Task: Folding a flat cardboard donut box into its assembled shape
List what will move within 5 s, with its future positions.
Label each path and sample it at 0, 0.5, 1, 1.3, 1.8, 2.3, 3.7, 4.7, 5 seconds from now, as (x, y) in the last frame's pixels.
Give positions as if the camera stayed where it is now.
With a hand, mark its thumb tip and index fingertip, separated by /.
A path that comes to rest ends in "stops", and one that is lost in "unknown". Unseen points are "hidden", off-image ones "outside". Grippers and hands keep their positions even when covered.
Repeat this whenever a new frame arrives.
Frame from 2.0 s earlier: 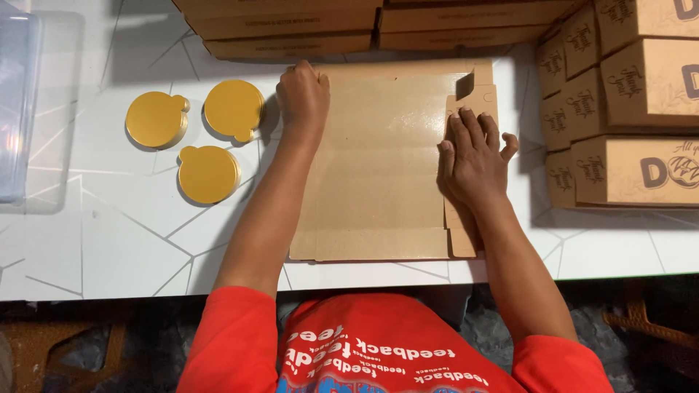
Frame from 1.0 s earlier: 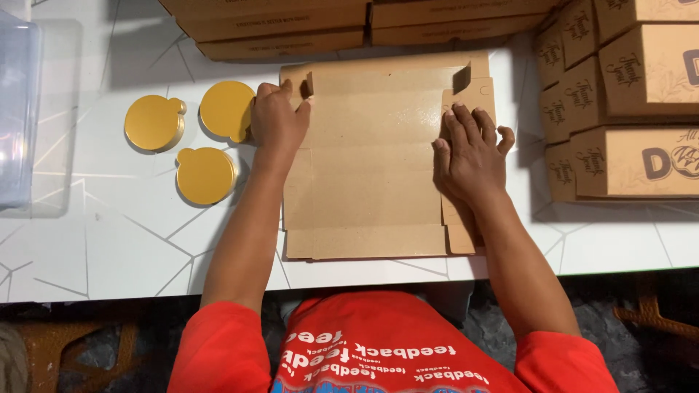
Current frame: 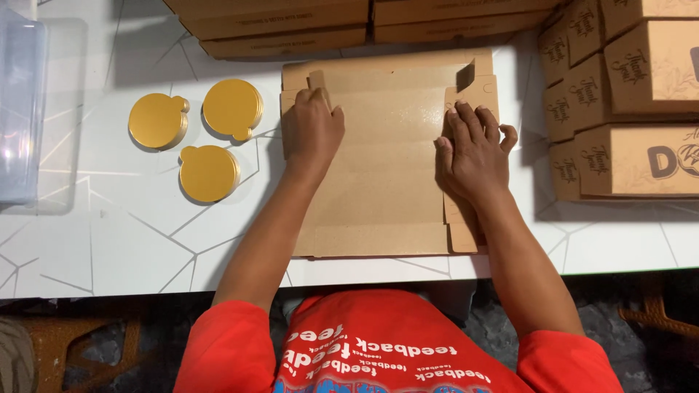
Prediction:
left hand: (334, 111)/(320, 97) (323, 116)/(322, 112) (317, 125)/(318, 120) (319, 134)/(321, 128) (291, 151)/(290, 148) (313, 177)/(288, 165) (307, 170)/(290, 142) (294, 192)/(273, 168) (296, 192)/(287, 179)
right hand: (439, 137)/(451, 113) (440, 138)/(451, 114) (438, 139)/(450, 115) (439, 138)/(450, 114) (440, 137)/(451, 115) (441, 138)/(452, 114) (424, 149)/(429, 131) (376, 151)/(366, 146) (351, 173)/(330, 155)

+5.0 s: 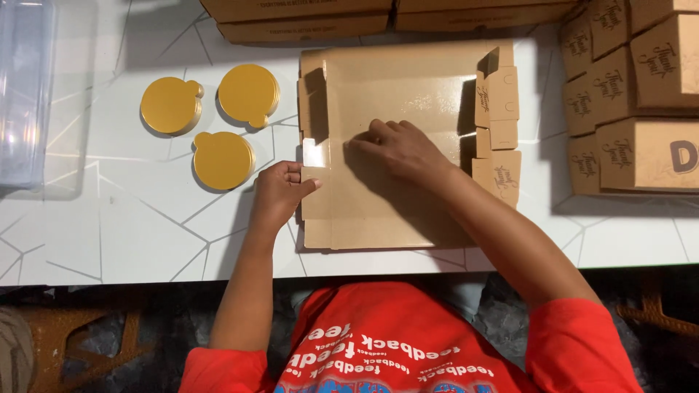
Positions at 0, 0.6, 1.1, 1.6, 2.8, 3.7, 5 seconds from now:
left hand: (313, 183)/(303, 170) (319, 186)/(313, 190) (319, 184)/(314, 191) (317, 183)/(312, 189) (323, 184)/(313, 186) (319, 161)/(317, 161) (388, 152)/(348, 132)
right hand: (369, 164)/(349, 145) (359, 163)/(325, 152) (352, 164)/(321, 153) (364, 166)/(333, 162) (373, 210)/(355, 199) (363, 205)/(359, 174) (422, 203)/(407, 183)

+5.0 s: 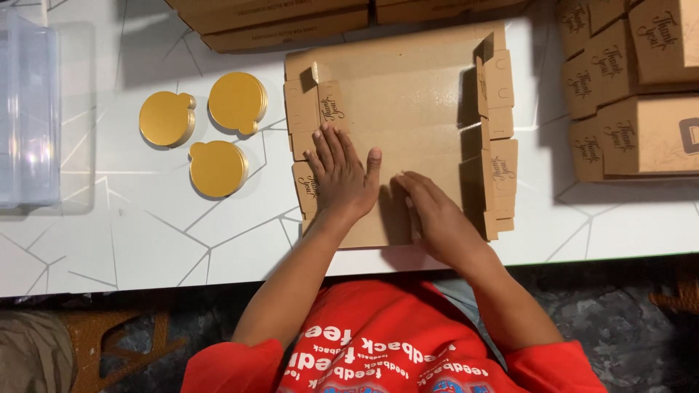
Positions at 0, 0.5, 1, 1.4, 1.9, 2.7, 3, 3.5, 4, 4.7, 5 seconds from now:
left hand: (377, 149)/(339, 131) (351, 170)/(343, 134) (325, 207)/(309, 185) (328, 233)/(301, 205) (391, 257)/(360, 206) (381, 230)/(363, 172) (377, 222)/(361, 175) (348, 223)/(345, 191) (326, 237)/(352, 229) (349, 258)/(341, 227) (355, 246)/(346, 225)
right hand: (413, 199)/(395, 180) (452, 168)/(473, 129) (443, 173)/(465, 136) (444, 172)/(465, 135) (443, 172)/(462, 135) (444, 175)/(459, 136) (443, 173)/(457, 136) (451, 186)/(463, 146) (489, 208)/(481, 177) (477, 235)/(502, 208) (468, 231)/(470, 214)

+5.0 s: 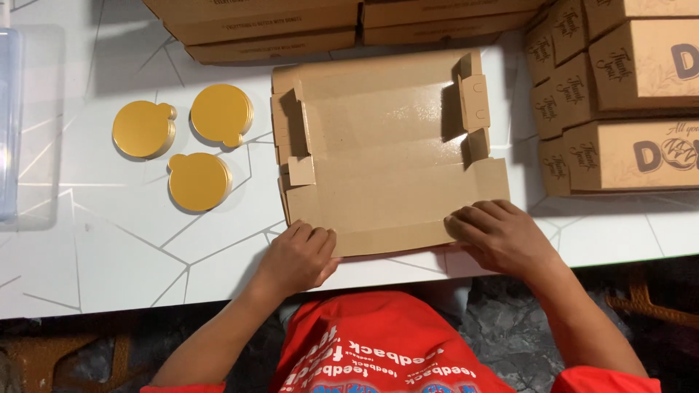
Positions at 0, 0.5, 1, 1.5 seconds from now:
left hand: (341, 256)/(331, 235) (338, 219)/(336, 203) (306, 241)/(309, 226) (281, 252)/(306, 239)
right hand: (451, 240)/(453, 224) (451, 198)/(443, 187) (510, 216)/(491, 208) (506, 213)/(488, 183)

